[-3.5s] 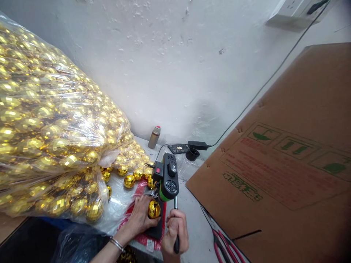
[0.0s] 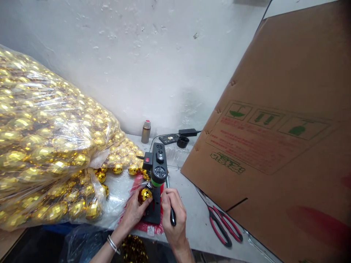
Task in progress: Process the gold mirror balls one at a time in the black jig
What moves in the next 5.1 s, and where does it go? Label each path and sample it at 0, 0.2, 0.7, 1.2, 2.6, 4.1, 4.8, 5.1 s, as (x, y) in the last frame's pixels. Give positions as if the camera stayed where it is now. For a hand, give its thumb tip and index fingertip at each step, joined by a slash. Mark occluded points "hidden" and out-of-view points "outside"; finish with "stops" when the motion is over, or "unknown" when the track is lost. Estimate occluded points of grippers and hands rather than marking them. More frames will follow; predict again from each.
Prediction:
gold mirror ball: (145, 196) (147, 195) (151, 199) (151, 200) (152, 199) hidden hidden hidden
gold mirror ball: (133, 170) (133, 170) (133, 170) (133, 170) (133, 170) (133, 168) (143, 194) (148, 197)
black-handled jig lever: (172, 214) (173, 215) (173, 215) (172, 220) (171, 218) (171, 212) (175, 206) (174, 208)
left hand: (150, 196)/(145, 187) (151, 198)/(147, 186) (154, 207)/(152, 191) (155, 207)/(153, 193) (154, 206)/(153, 192) (136, 173)/(139, 165) (149, 194)/(144, 186) (152, 202)/(149, 188)
right hand: (167, 196)/(160, 204) (167, 196)/(160, 203) (166, 197)/(161, 205) (167, 202)/(160, 210) (167, 202)/(161, 210) (166, 195)/(159, 200) (167, 187)/(162, 199) (167, 189)/(161, 201)

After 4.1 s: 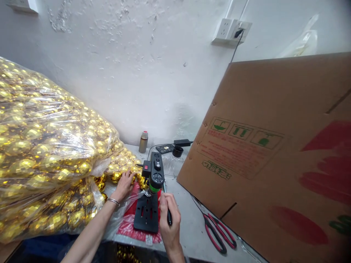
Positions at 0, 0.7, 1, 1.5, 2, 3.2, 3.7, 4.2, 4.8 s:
gold mirror ball: (132, 178) (142, 203) (147, 206) (148, 207) (149, 207) (148, 209) (148, 213) hidden hidden
gold mirror ball: (116, 178) (116, 178) (116, 178) (116, 178) (116, 178) (116, 178) (116, 178) (119, 175) (140, 201)
black-handled jig lever: (169, 216) (172, 209) (171, 211) (169, 219) (168, 221) (164, 227) (174, 210) (169, 221) (174, 206)
left hand: (134, 183)/(137, 174) (147, 203)/(142, 196) (150, 211)/(147, 197) (152, 215)/(150, 200) (152, 215)/(151, 201) (153, 215)/(151, 201) (151, 226)/(150, 207) (122, 176)/(118, 173) (142, 200)/(138, 195)
right hand: (164, 200)/(157, 205) (165, 191)/(160, 203) (165, 194)/(160, 205) (164, 202)/(158, 208) (165, 206)/(158, 213) (162, 211)/(155, 217) (166, 195)/(161, 203) (164, 203)/(159, 209) (167, 188)/(163, 201)

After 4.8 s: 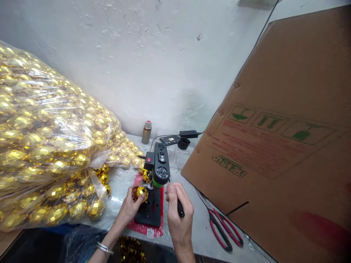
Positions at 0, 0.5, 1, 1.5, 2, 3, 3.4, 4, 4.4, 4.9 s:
gold mirror ball: (141, 194) (149, 199) (150, 201) (151, 199) (151, 199) (150, 200) (150, 203) hidden hidden hidden
gold mirror ball: (106, 190) (106, 190) (106, 190) (106, 190) (106, 190) (106, 190) (106, 190) (102, 191) (124, 189) (142, 196)
black-handled jig lever: (180, 207) (178, 214) (178, 217) (173, 224) (172, 226) (166, 224) (181, 208) (172, 219) (177, 212) (177, 213)
left hand: (144, 193)/(140, 187) (150, 206)/(147, 191) (154, 208)/(152, 194) (154, 209)/(154, 197) (155, 210)/(153, 196) (155, 210)/(153, 196) (153, 213)/(152, 196) (107, 195)/(112, 186) (129, 182)/(127, 182) (148, 193)/(142, 189)
right hand: (172, 186)/(167, 201) (171, 192)/(164, 202) (170, 195)/(163, 202) (168, 205)/(162, 214) (168, 207)/(161, 215) (166, 209)/(158, 214) (170, 190)/(165, 201) (167, 198)/(160, 206) (170, 192)/(163, 202) (169, 191)/(162, 202)

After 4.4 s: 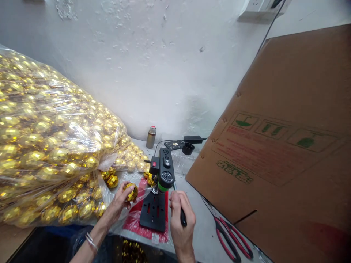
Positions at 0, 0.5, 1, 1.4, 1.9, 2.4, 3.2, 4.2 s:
gold mirror ball: (130, 192) (147, 200) (155, 205) (156, 204) (156, 205) (156, 205) (155, 205) hidden
black-handled jig lever: (183, 216) (183, 217) (183, 218) (178, 226) (178, 228) (178, 230) (177, 228) (179, 220)
left hand: (134, 186)/(133, 186) (152, 198)/(147, 194) (157, 211)/(154, 196) (159, 212)/(157, 199) (159, 214)/(157, 199) (160, 213)/(157, 199) (159, 212)/(157, 199) (136, 188)/(134, 179)
right hand: (175, 196)/(169, 206) (175, 195)/(168, 206) (175, 198)/(168, 205) (173, 207)/(166, 214) (174, 209)/(166, 217) (173, 210)/(166, 218) (174, 211)/(166, 218) (173, 202)/(166, 208)

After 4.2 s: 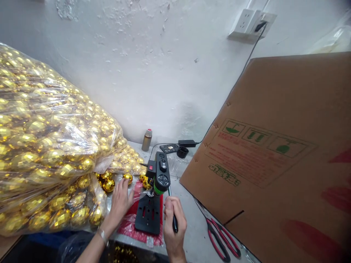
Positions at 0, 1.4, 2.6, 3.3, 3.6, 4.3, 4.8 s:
gold mirror ball: (128, 178) (150, 208) (151, 208) (151, 209) (151, 209) (144, 247) hidden
gold mirror ball: (109, 185) (109, 185) (109, 185) (109, 185) (109, 185) (109, 185) (130, 188)
black-handled jig lever: (174, 221) (179, 217) (173, 229) (173, 229) (166, 230) (175, 222) (179, 215)
left hand: (131, 190)/(129, 182) (153, 214)/(152, 199) (154, 216)/(153, 202) (155, 217)/(153, 202) (155, 216)/(153, 204) (127, 200)/(125, 188) (134, 182)/(132, 183)
right hand: (169, 203)/(163, 210) (171, 198)/(165, 208) (169, 210)/(162, 218) (170, 213)/(163, 220) (166, 216)/(159, 220) (169, 204)/(162, 210) (172, 195)/(166, 206)

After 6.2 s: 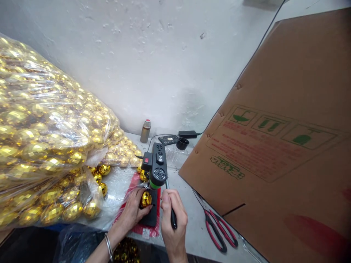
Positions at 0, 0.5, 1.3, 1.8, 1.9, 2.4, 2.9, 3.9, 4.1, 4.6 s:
gold mirror ball: (145, 199) (146, 200) (143, 195) (146, 199) (147, 200) (137, 190) (143, 194) (147, 199) stops
black-handled jig lever: (173, 217) (172, 220) (173, 218) (173, 219) (173, 219) (172, 219) (172, 219) (173, 219) (171, 221) (168, 226)
left hand: (148, 204)/(148, 191) (151, 207)/(149, 193) (147, 199)/(145, 186) (149, 207)/(148, 191) (149, 207)/(149, 192) (140, 191)/(139, 183) (147, 200)/(145, 187) (151, 206)/(149, 193) (151, 208)/(149, 193) (152, 209)/(149, 195)
right hand: (166, 196)/(158, 204) (166, 199)/(159, 206) (166, 197)/(159, 206) (166, 198)/(159, 205) (166, 197)/(159, 205) (166, 198)/(158, 205) (167, 197)/(159, 205) (167, 197)/(159, 204) (166, 201)/(158, 207) (165, 206)/(156, 214)

